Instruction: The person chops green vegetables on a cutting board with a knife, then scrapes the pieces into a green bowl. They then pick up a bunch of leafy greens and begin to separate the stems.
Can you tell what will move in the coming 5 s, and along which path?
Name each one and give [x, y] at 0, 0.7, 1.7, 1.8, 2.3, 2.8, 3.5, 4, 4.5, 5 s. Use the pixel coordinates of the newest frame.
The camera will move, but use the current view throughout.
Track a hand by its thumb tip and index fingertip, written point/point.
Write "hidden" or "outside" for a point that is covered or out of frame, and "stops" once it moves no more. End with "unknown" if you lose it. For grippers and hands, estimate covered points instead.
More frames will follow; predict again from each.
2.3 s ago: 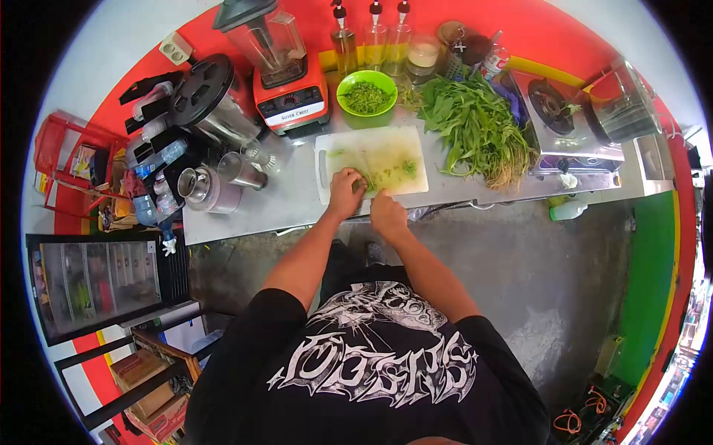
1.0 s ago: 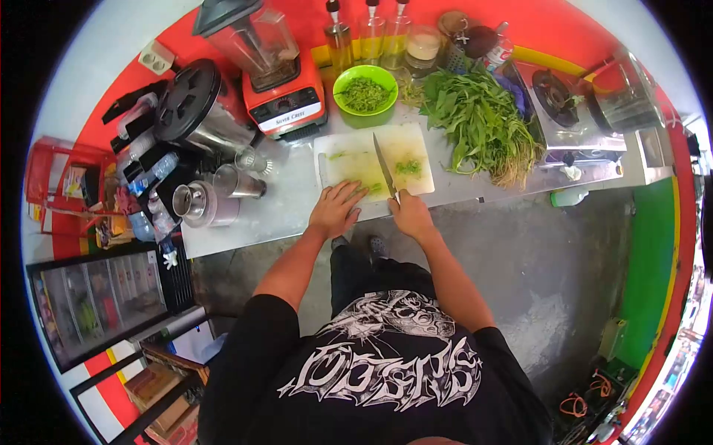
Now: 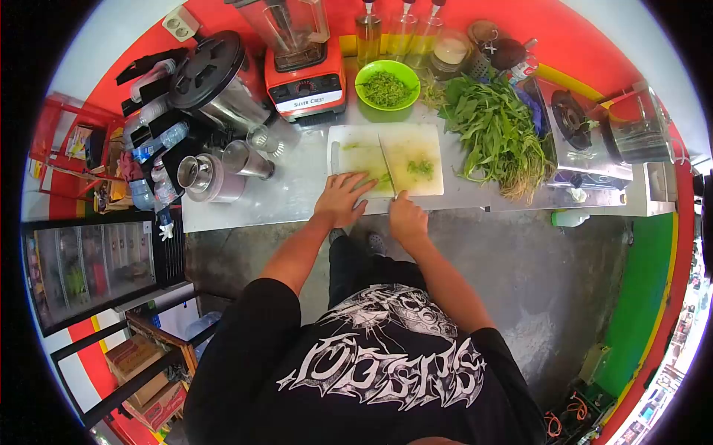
kitchen knife: [389, 170] [385, 168] [379, 165] [379, 168] [377, 162] [379, 167] [379, 171] [377, 167] stops
right hand: [393, 199]/[404, 200] [395, 199]/[403, 192] [384, 190]/[396, 187] [384, 196]/[396, 193] [382, 191]/[394, 188] [385, 195]/[396, 190] [381, 197]/[393, 196] [385, 197]/[392, 191] [382, 205]/[391, 196] [382, 197]/[391, 190]

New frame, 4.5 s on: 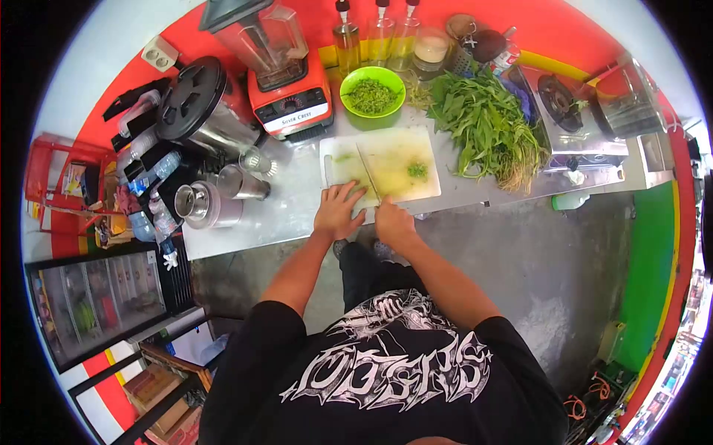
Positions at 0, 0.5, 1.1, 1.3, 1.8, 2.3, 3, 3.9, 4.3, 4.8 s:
kitchen knife: [371, 179] [368, 175] [368, 178] [365, 173] [364, 173] [372, 170] [413, 162] [406, 175] [415, 173] [419, 174]
left hand: [363, 209]/[364, 186] [362, 209]/[365, 187] [362, 210]/[362, 188] [362, 210]/[363, 188] [362, 209]/[363, 187] [361, 210]/[358, 183] [359, 206]/[352, 187] [334, 181]/[322, 170] [329, 173]/[313, 171] [330, 176]/[339, 181]
right hand: [381, 213]/[389, 203] [380, 205]/[388, 197] [378, 209]/[386, 201] [377, 204]/[385, 196] [373, 200]/[384, 196] [372, 196]/[385, 194] [408, 188]/[421, 189] [415, 204]/[425, 200] [432, 199]/[438, 194] [440, 194]/[442, 187]

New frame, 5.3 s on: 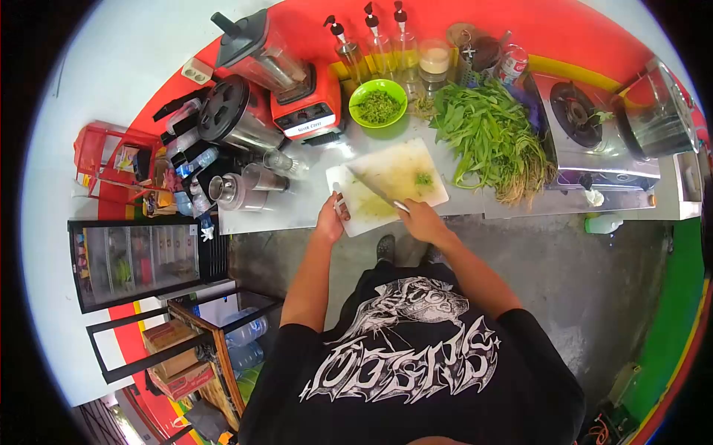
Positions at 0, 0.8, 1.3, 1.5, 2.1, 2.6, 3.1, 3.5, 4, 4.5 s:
kitchen knife: [379, 192] [422, 191] [409, 183] [408, 184] [400, 180] [398, 179] [395, 176] stops
left hand: [334, 188]/[345, 190] [362, 181]/[356, 169] [392, 185]/[396, 180] [393, 189]/[397, 183] [390, 189]/[396, 185] [389, 187]/[394, 184] stops
right hand: [398, 209]/[405, 208] [439, 214]/[443, 211] [424, 209]/[435, 204] [421, 210]/[432, 205] [413, 208]/[421, 202] [408, 203]/[415, 196] [404, 198]/[412, 191] stops

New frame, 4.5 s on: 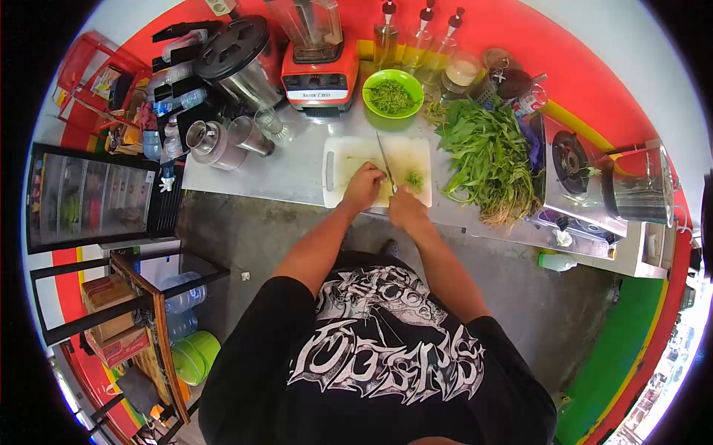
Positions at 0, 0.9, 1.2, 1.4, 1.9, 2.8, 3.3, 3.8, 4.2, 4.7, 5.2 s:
kitchen knife: [388, 169] [386, 171] [386, 169] [384, 174] [382, 173] [380, 173] [381, 170] [379, 170] [389, 178] [411, 181] [415, 178]
left hand: [378, 178]/[384, 177] [378, 177]/[379, 171] [377, 180]/[376, 174] [376, 180]/[377, 175] [376, 181]/[376, 175] [375, 177]/[373, 174] [375, 179]/[374, 177] [369, 178]/[369, 176] [329, 181]/[320, 181] [330, 175]/[320, 173] [334, 171]/[344, 163]
right hand: [391, 196]/[403, 190] [389, 203]/[400, 199] [388, 196]/[401, 191] [386, 201]/[398, 198] [384, 198]/[396, 196] [383, 197]/[395, 196] [384, 191]/[396, 191] [383, 196]/[393, 194] [388, 205]/[399, 202] [410, 208]/[421, 208] [419, 205]/[427, 200]

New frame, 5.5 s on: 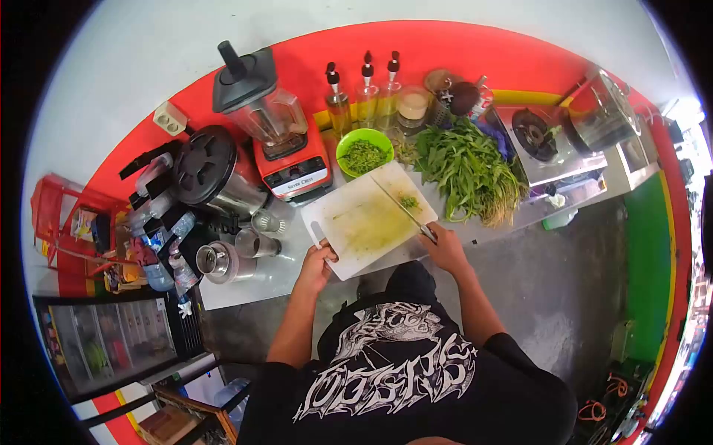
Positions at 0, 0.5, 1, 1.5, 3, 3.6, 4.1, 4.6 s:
kitchen knife: [408, 212] [388, 185] [386, 184] [385, 171] [383, 162] [382, 171] [391, 185] [385, 146]
white cutting board: [369, 218] [345, 208] [357, 214] [365, 215] [367, 213] [375, 218] [366, 216] [378, 220]
pile of chopped greens: [409, 202] [374, 179] [369, 178] [366, 175] hidden hidden hidden hidden
left hand: [333, 252]/[337, 239] [327, 253]/[326, 237] [357, 264]/[352, 253] [372, 262]/[368, 253] [371, 261]/[367, 253] [374, 267]/[373, 256] [375, 264]/[367, 250] [377, 269]/[374, 254]
right hand: [422, 235]/[426, 228] [410, 192]/[411, 188] [410, 182]/[411, 179] [408, 169]/[406, 164] [404, 161]/[406, 160] [408, 167]/[411, 166] [416, 181]/[417, 177] [404, 148]/[409, 162]

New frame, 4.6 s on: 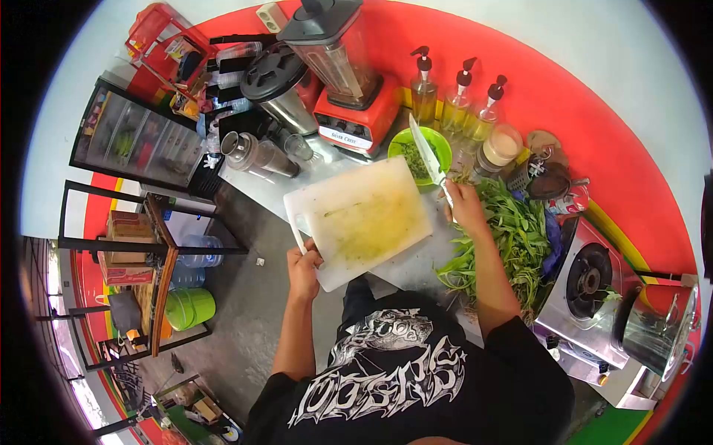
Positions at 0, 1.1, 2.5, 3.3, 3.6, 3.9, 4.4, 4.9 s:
kitchen knife: [432, 165] [436, 206] [431, 211] [409, 244] [411, 237] [410, 234] [407, 250] [407, 250]
white cutting board: [359, 221] [375, 217] [362, 208] [381, 226] stops
left hand: [318, 257]/[327, 244] [331, 244]/[344, 229] [303, 212]/[317, 199] [335, 209]/[348, 203] [333, 201]/[343, 198] [325, 201]/[335, 194] [356, 205]/[367, 205] [427, 255]/[434, 254]
right hand: [446, 180]/[444, 197] [450, 222]/[447, 241] [438, 245]/[448, 236] [388, 277]/[409, 266] [388, 267]/[411, 256] [393, 263]/[416, 252] [412, 268]/[422, 265] [465, 292]/[476, 291]

